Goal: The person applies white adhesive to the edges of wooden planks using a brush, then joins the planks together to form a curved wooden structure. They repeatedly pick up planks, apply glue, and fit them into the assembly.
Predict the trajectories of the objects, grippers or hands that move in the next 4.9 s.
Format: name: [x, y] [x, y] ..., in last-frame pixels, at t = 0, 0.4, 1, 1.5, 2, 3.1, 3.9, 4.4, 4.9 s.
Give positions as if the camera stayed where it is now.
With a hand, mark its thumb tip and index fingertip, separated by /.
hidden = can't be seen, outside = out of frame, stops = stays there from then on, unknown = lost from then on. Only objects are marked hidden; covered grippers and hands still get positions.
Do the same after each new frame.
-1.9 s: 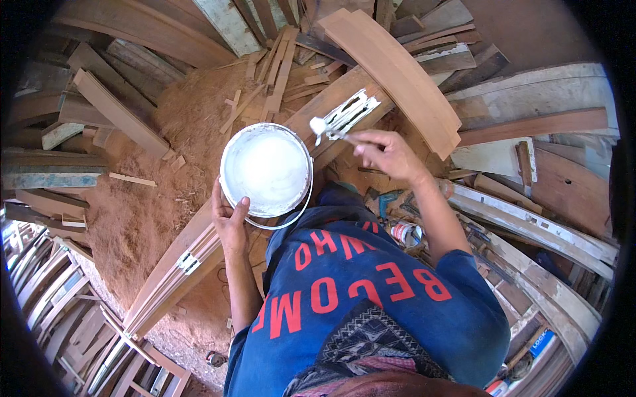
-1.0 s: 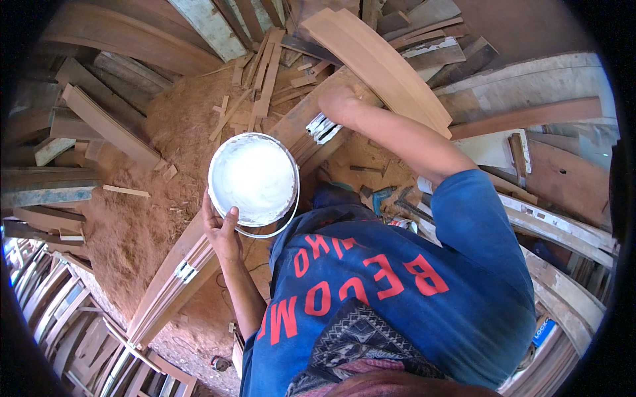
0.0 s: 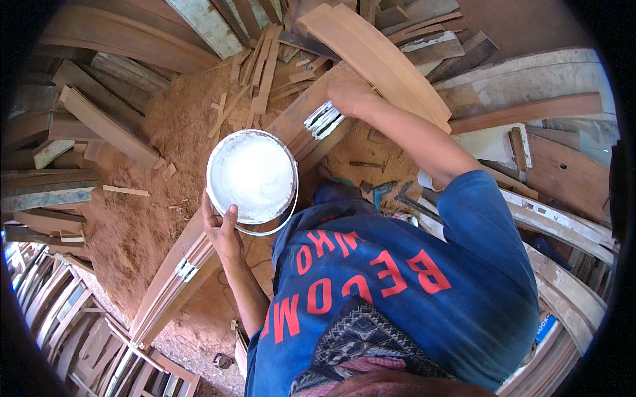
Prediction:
white glue bucket: [251, 178] [250, 178] [249, 181] [249, 180] [248, 179] [251, 182] [254, 186] [260, 190] [259, 184]
wooden glue spreader stick: hidden hidden [353, 109] [347, 110] [365, 105] [352, 125] [341, 127] [342, 106] [346, 92]
left hand: [235, 206]/[210, 189] [233, 206]/[209, 188] [232, 208]/[211, 189] [232, 208]/[211, 190] [230, 207]/[210, 189] [233, 209]/[213, 191] [234, 214]/[218, 197] [238, 217]/[222, 200] [239, 212]/[219, 194]
right hand: [337, 99]/[339, 98] [338, 95]/[336, 95] [364, 122]/[360, 111] [357, 123]/[352, 113] [373, 115]/[370, 107] [360, 133]/[355, 121] [362, 134]/[352, 121] [360, 109]/[350, 107] [344, 92]/[347, 93]

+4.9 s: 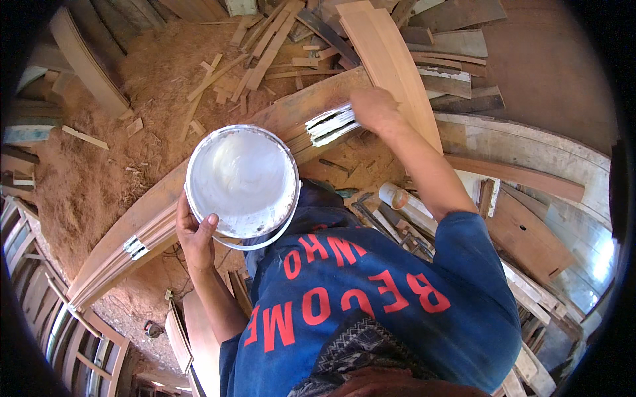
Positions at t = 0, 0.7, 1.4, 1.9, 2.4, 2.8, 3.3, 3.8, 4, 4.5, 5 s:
white glue bucket: [242, 183] [240, 177] [240, 175] [239, 176] [237, 176] [235, 176] [235, 172] [234, 169] [234, 171] stops
wooden glue spreader stick: [359, 104] [369, 87] [325, 106] [324, 94] [333, 104] [339, 124] [318, 147] [318, 146] [341, 143] [343, 131] [369, 143]
left hand: [216, 214]/[192, 182] [214, 209]/[192, 178] [213, 208]/[191, 177] [212, 207]/[190, 177] [212, 207]/[190, 179] [211, 209]/[191, 177] [208, 206]/[191, 172] [208, 203]/[189, 170] [207, 204]/[189, 171] stops
right hand: [360, 104]/[360, 106] [383, 88]/[381, 81] [346, 107]/[344, 106] [342, 92]/[332, 93] [347, 105]/[344, 105] [350, 146]/[342, 128] [329, 165]/[323, 149] [330, 164]/[323, 146] [348, 164]/[345, 141] [348, 155]/[350, 138] [367, 173]/[373, 152]

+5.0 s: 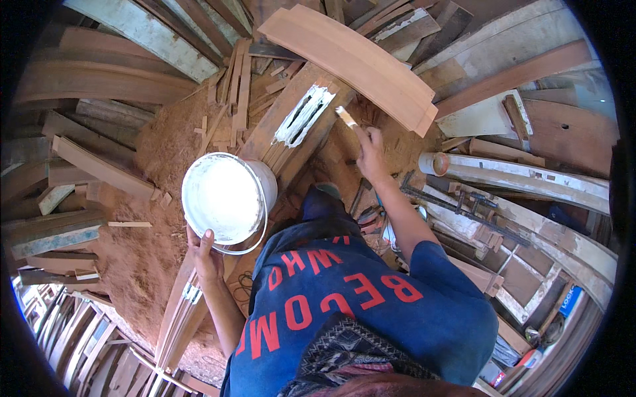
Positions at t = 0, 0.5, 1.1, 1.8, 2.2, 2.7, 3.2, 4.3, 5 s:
white glue bucket: [227, 198] [226, 199] [229, 203] [250, 256] [265, 250] [279, 249] [281, 252] [294, 288] [297, 289]
wooden glue spreader stick: [350, 121] [343, 116] [339, 88] [297, 83] [295, 81] [299, 86] [294, 114] [310, 118] [340, 114]
left hand: [209, 230]/[196, 210] [208, 233]/[195, 215] [216, 241]/[195, 224] [257, 291]/[230, 287] [272, 283]/[245, 280] [291, 280]/[262, 280] [293, 281]/[267, 282] [307, 312]/[284, 311] [306, 315]/[281, 312]
right hand: [365, 148]/[356, 127] [354, 131]/[350, 119] [363, 98]/[355, 92] [318, 83]/[308, 82] [312, 74]/[300, 72] [309, 76]/[304, 77] [302, 97]/[295, 102] [325, 117]/[317, 113] [354, 129]/[347, 116]

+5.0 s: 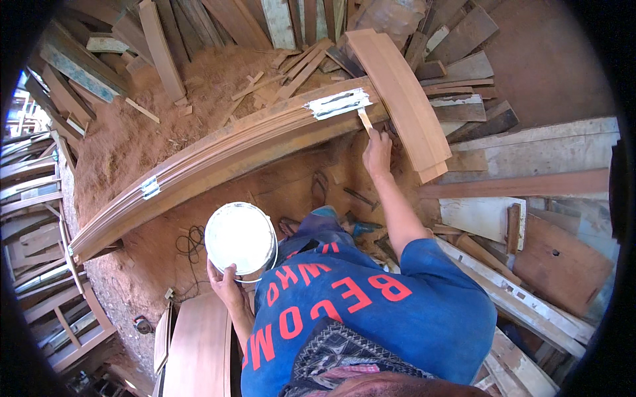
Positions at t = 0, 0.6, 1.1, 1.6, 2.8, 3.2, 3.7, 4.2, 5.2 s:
white glue bucket: [240, 239] [234, 246] [233, 243] [229, 243] [208, 304] [162, 285] [137, 279] [131, 297] [128, 321]
wooden glue spreader stick: [367, 124] [369, 136] [346, 144] [327, 147] [168, 219] [165, 172] [129, 225] [109, 264] [62, 247]
left hand: [232, 267]/[212, 252] [226, 272]/[208, 257] [226, 269]/[208, 255] [223, 270]/[204, 257] [216, 319]/[208, 323] [166, 303]/[161, 304] [142, 295]/[139, 296] [137, 309]/[139, 312] [128, 329]/[136, 334]
right hand: [371, 142]/[371, 129] [368, 149]/[372, 137] [349, 143]/[350, 135] [329, 160]/[331, 149] [178, 212]/[170, 205] [170, 173]/[173, 172] [172, 154]/[175, 152] [111, 262]/[111, 260] [65, 249]/[65, 245]

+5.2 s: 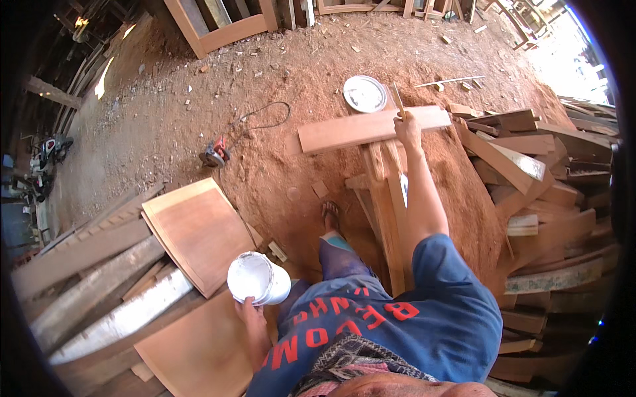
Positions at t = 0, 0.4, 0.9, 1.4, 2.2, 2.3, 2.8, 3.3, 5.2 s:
white glue bucket: [257, 279] [249, 233] [251, 209] [250, 201] [255, 201] [255, 203] [251, 204] [237, 184] [237, 183]
wooden glue spreader stick: [399, 103] [349, 68] [376, 56] [366, 62] [371, 70] [380, 73] [348, 40] hidden [225, 174]
round white bucket lid: [365, 94] [365, 94] [365, 94] [364, 90] [366, 95] [373, 98] [339, 71] [224, 147] [223, 177]
left hand: [252, 297]/[238, 289] [244, 261]/[232, 258] [242, 230]/[229, 226] [241, 222]/[227, 217] [249, 222]/[238, 218] [248, 222]/[240, 220] [250, 215]/[244, 217] [237, 196]/[232, 198] unknown
right hand: [396, 117]/[400, 115] [366, 91]/[362, 85] [380, 86]/[381, 87] [376, 97]/[378, 102] [391, 92]/[393, 89] [397, 93]/[398, 92] [365, 55]/[368, 56] [238, 128]/[242, 125] [334, 248]/[334, 248]

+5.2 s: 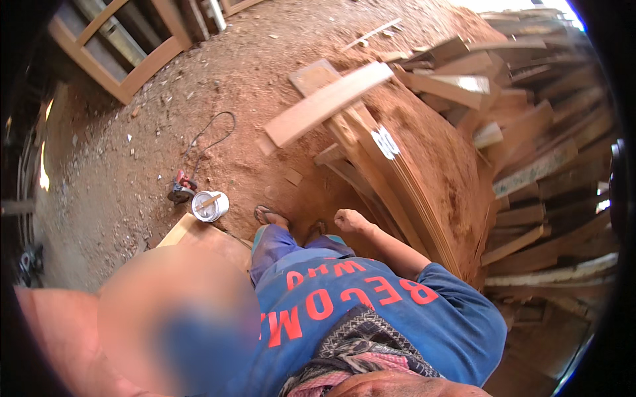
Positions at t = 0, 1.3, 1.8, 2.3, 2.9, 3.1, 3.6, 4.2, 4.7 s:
wide wooden plank with tenon ends: [326, 103] [323, 96] [333, 93] [492, 101] [496, 199] [508, 199] [519, 174] [504, 158] [500, 149]
right hand: [337, 221]/[336, 221] [378, 292]/[376, 293] [395, 220]/[396, 216] [496, 135]/[502, 121] [497, 199]/[505, 194] [510, 195]/[518, 192] [517, 164]/[527, 162] [481, 153]/[491, 150] [469, 148]/[477, 146]

